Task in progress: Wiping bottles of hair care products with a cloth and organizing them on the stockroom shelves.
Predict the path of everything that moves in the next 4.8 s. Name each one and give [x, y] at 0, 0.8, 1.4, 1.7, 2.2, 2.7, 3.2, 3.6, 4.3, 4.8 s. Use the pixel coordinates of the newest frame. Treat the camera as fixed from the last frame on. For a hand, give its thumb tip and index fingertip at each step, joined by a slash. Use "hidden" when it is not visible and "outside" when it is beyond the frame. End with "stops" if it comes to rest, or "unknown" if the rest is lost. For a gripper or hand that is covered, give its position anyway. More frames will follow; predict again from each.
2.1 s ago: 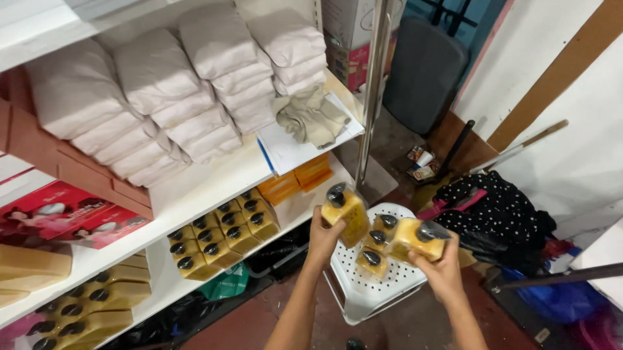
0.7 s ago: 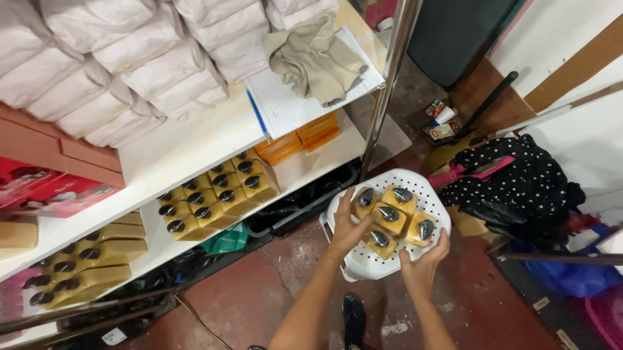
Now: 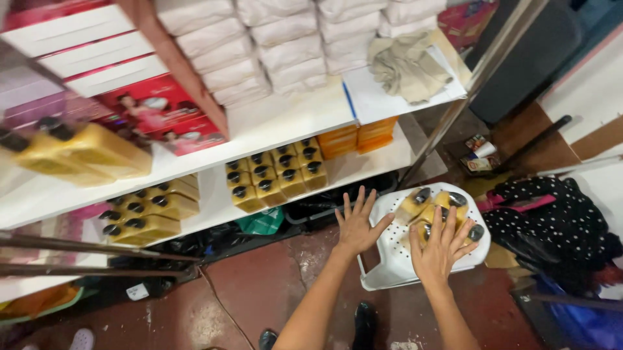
yellow pump bottle: [54, 160] [54, 160] [54, 160] [56, 152] [53, 153] [56, 162] [88, 177] [199, 141] [271, 94] [259, 95]
yellow pump bottle: [97, 149] [97, 149] [97, 149] [105, 140] [112, 137] [112, 145] [152, 163] [253, 116] [312, 86] [306, 89]
left hand: [394, 219]/[373, 190] [203, 238]/[182, 210] [98, 198]/[44, 171] [93, 176]/[27, 147] [70, 158]/[7, 128] [75, 162]/[37, 150] [109, 183]/[74, 162] [218, 153]/[184, 124] [282, 97]/[244, 66] [324, 120]/[293, 93]
right hand: [412, 229]/[440, 207] [241, 240]/[259, 208] [108, 206]/[109, 162] [108, 166]/[99, 119] [107, 140]/[98, 109] [107, 150]/[103, 114] [157, 176]/[152, 134] [263, 126]/[260, 85] [322, 89]/[320, 59] [383, 82]/[402, 47]

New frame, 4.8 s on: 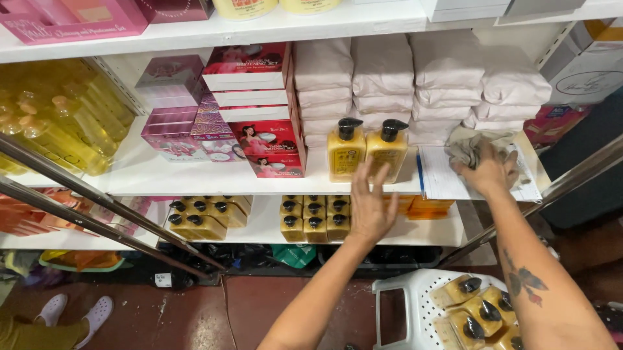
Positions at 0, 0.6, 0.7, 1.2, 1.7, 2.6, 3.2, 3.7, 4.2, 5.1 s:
yellow pump bottle: [346, 152] [346, 152] [346, 152] [346, 152] [356, 146] [325, 260] [339, 250] [345, 266] [319, 234] [339, 222]
beige wiping cloth: [481, 153] [571, 136] [558, 167] [402, 244] [390, 233] [315, 214] [340, 291] [336, 239] [330, 259] [363, 251]
left hand: [395, 190]/[378, 162] [413, 212]/[407, 189] [418, 219]/[411, 196] [379, 225]/[374, 200] [358, 160]/[335, 130] [315, 221]/[335, 223] [325, 227]/[349, 233] [343, 244]/[357, 245] [315, 222]/[335, 227] [342, 232]/[338, 212]
right hand: [454, 167]/[482, 142] [565, 143]/[596, 134] [560, 171]/[601, 154] [441, 237]/[420, 217] [432, 229]/[406, 207] [305, 224]/[316, 197] [324, 271]/[332, 255] [319, 257]/[331, 232] [317, 261]/[328, 241] [340, 242]/[360, 227]

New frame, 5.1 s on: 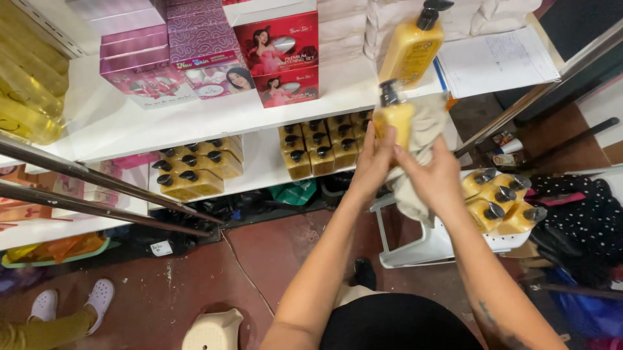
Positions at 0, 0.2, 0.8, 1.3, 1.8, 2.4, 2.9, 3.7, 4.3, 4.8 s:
yellow pump bottle: [392, 124] [385, 132] [380, 165] [387, 145] [387, 109] [361, 44] [348, 67] stops
yellow pump bottle: [412, 49] [412, 49] [412, 49] [412, 49] [412, 49] [412, 49] [416, 56] [396, 107] [368, 194] [354, 156]
beige wiping cloth: [421, 151] [380, 160] [385, 132] [378, 179] [460, 126] [465, 102] [434, 94] [428, 138] [348, 145] [351, 179]
left hand: [396, 136]/[373, 121] [349, 150]/[378, 143] [354, 130]/[394, 125] [353, 127]/[387, 128] [392, 95]/[373, 86] [388, 55]/[334, 47] [386, 72]/[326, 67] [407, 101]/[392, 98] [348, 161]/[368, 163] [327, 154]/[351, 153]
right hand: [397, 146]/[410, 127] [355, 196]/[359, 160] [394, 117]/[391, 116] [362, 195]/[363, 175] [480, 97]/[452, 93] [491, 85]/[466, 78] [452, 67]/[444, 61] [445, 103]/[430, 96] [342, 161]/[344, 139] [349, 201]/[348, 178]

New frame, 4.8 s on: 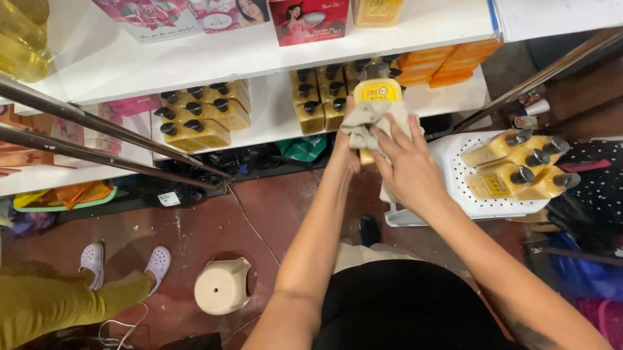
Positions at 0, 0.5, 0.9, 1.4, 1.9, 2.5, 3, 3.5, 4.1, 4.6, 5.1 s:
yellow pump bottle: [378, 12] [378, 12] [378, 12] [378, 12] [378, 12] [378, 12] [378, 12] [378, 12] [378, 12] [378, 12] outside
yellow pump bottle: [377, 105] [402, 147] [394, 119] [401, 147] [392, 101] [408, 69] [438, 114] [414, 53] outside outside outside
beige wiping cloth: [378, 128] [396, 96] [424, 156] [398, 94] [426, 133] [431, 97] [431, 46] [440, 110] [483, 47] [467, 12] [441, 11]
left hand: [348, 101]/[373, 102] [388, 114]/[403, 118] [368, 100]/[398, 107] [390, 109]/[402, 108] [379, 85]/[383, 85] [404, 79]/[401, 73] [401, 76]/[449, 79] [415, 48]/[410, 42] [514, 5]/outside [462, 2]/outside [402, 12]/outside
right hand: [374, 153]/[373, 127] [371, 114]/[391, 79] [422, 150]/[413, 130] [380, 113]/[385, 81] [415, 118]/[421, 98] [428, 131]/[454, 90] [435, 33]/[449, 4] [425, 126]/[455, 87] [473, 38]/[489, 16] [452, 8]/outside outside

